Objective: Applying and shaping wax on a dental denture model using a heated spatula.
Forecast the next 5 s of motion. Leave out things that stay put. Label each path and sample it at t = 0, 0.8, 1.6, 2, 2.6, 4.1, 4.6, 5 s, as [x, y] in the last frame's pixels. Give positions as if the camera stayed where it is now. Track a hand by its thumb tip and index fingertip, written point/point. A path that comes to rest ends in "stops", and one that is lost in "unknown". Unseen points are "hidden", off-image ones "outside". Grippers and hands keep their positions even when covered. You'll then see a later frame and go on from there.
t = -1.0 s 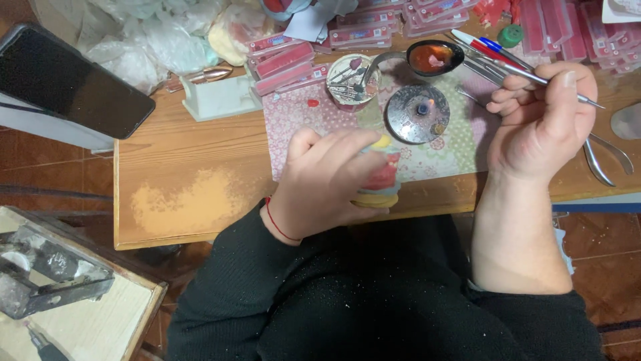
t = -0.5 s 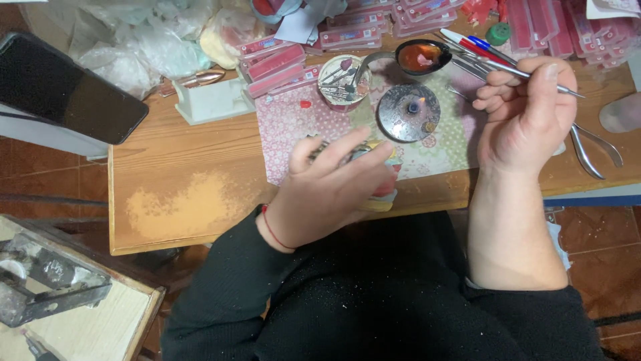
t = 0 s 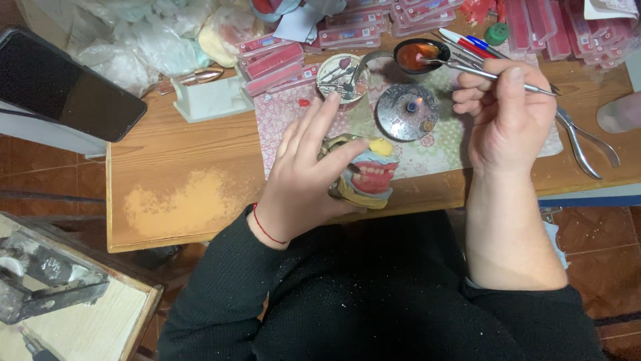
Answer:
denture model on articulator: [365, 173] [371, 158] [368, 158] [364, 159] [366, 155] stops
metal wax spatula: [491, 76] [486, 77] [462, 122] [456, 144] [492, 71] [448, 160] [452, 167] [453, 176]
left hand: [357, 209]/[366, 143] [372, 204]/[368, 122] [369, 197]/[364, 124] [366, 192]/[362, 126] [366, 193]/[362, 124] [366, 195]/[360, 122] stops
right hand: [519, 72]/[490, 73] [513, 74]/[487, 82] [501, 107]/[472, 128] [474, 138]/[455, 140] [521, 66]/[493, 73] [450, 156]/[440, 154] [457, 162]/[448, 158] [452, 171]/[445, 166]

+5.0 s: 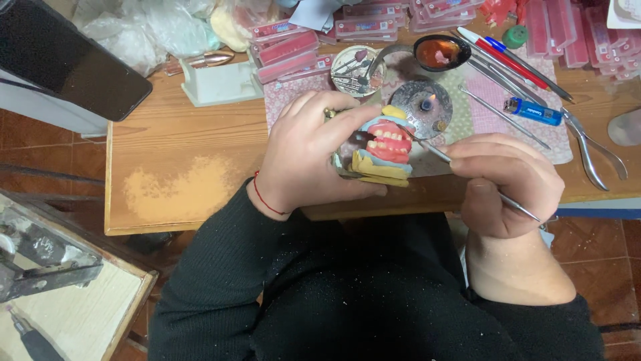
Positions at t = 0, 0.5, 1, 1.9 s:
metal wax spatula: [471, 174] [476, 179] [507, 88] [491, 170]
right hand: [471, 169]/[462, 163] [482, 174]/[473, 166] [527, 81]/[506, 83] [515, 177]/[491, 165]

